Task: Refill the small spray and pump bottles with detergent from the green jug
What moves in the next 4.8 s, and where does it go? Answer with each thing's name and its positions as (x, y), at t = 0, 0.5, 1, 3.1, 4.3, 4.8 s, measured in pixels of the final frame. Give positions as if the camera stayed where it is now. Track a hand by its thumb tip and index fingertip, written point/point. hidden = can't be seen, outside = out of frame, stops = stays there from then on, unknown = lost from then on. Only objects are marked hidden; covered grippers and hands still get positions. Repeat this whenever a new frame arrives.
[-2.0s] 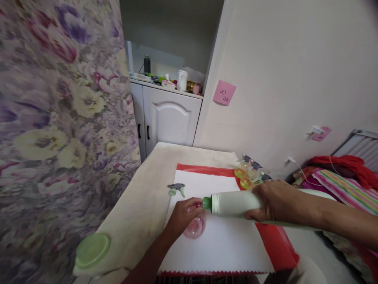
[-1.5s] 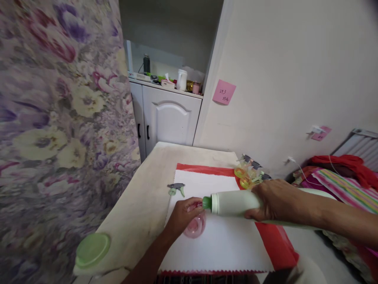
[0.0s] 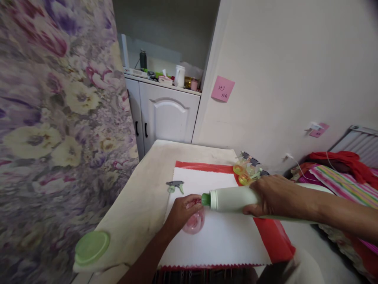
pale green detergent jug: (267, 202) (267, 202) (267, 202) (266, 213) (214, 175) (204, 171)
clear pink spray bottle: (193, 219) (193, 219) (193, 219) (193, 219) (192, 217) (192, 207)
left hand: (202, 206)/(204, 202) (202, 206)/(204, 202) (202, 206)/(205, 201) (201, 206)/(204, 202) (199, 212)/(202, 202) (197, 213)/(201, 203)
right hand: (246, 208)/(259, 204) (247, 208)/(260, 205) (246, 208)/(261, 206) (249, 214)/(260, 211) (231, 165)/(230, 181) (219, 167)/(216, 179)

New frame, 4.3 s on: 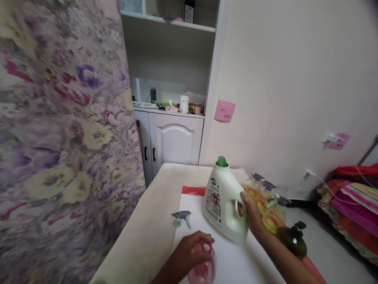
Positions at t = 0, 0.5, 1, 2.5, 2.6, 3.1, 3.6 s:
pale green detergent jug: (225, 204) (214, 199) (216, 196) stops
clear pink spray bottle: (202, 266) (202, 249) (203, 259) (222, 274) (222, 275) (222, 278) (220, 277)
grey and green spray trigger head: (181, 218) (181, 218) (181, 218) (166, 215) (165, 218) (210, 226) (224, 236)
left hand: (210, 258)/(214, 244) (208, 259)/(212, 244) (206, 262)/(209, 239) (174, 227)/(174, 224) (175, 230)/(175, 226) (228, 236)/(221, 223) (241, 251)/(234, 244)
right hand: (243, 194)/(244, 214) (230, 194)/(229, 209) (225, 274)/(224, 244) outside/(226, 251) outside/(226, 251) outside/(226, 256) outside/(223, 256)

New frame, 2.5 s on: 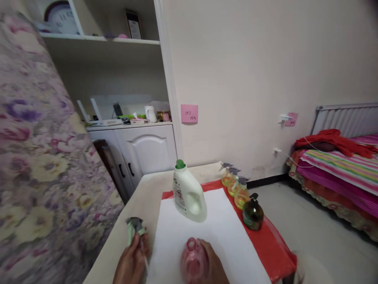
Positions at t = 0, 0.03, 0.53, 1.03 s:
grey and green spray trigger head: (135, 227) (134, 231) (147, 226) (180, 230)
left hand: (145, 236)/(145, 234) (145, 238)/(146, 235) (163, 228)/(162, 219) (192, 237)/(191, 232)

